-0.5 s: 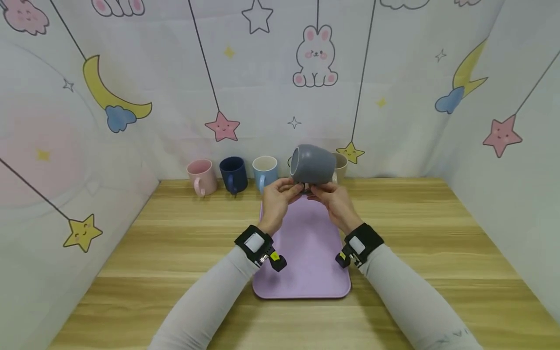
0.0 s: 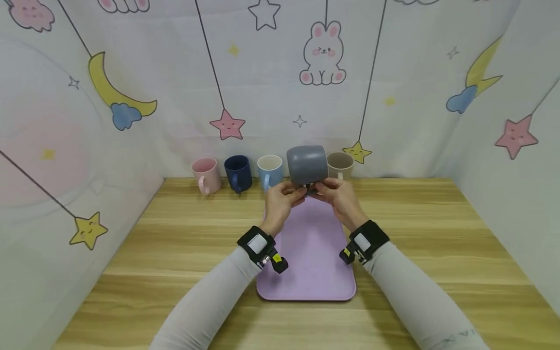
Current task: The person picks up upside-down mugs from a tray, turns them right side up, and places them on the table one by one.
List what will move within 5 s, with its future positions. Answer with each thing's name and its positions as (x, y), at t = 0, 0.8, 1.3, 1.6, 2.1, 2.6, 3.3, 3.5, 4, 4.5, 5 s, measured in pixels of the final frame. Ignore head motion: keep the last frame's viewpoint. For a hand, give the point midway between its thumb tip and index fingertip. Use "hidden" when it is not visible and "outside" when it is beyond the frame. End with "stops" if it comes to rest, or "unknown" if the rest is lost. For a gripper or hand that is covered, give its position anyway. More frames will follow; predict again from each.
gray mug with white interior: (307, 165) (305, 167) (308, 163) (315, 161) (353, 151) (376, 152) (383, 163) (380, 167) (373, 175) stops
left hand: (299, 187) (299, 188) (280, 195) (261, 209) (261, 218) stops
right hand: (310, 182) (309, 183) (312, 181) (320, 180) (352, 172) (369, 173) (375, 182) (372, 185) (366, 191) (362, 188) (362, 184)

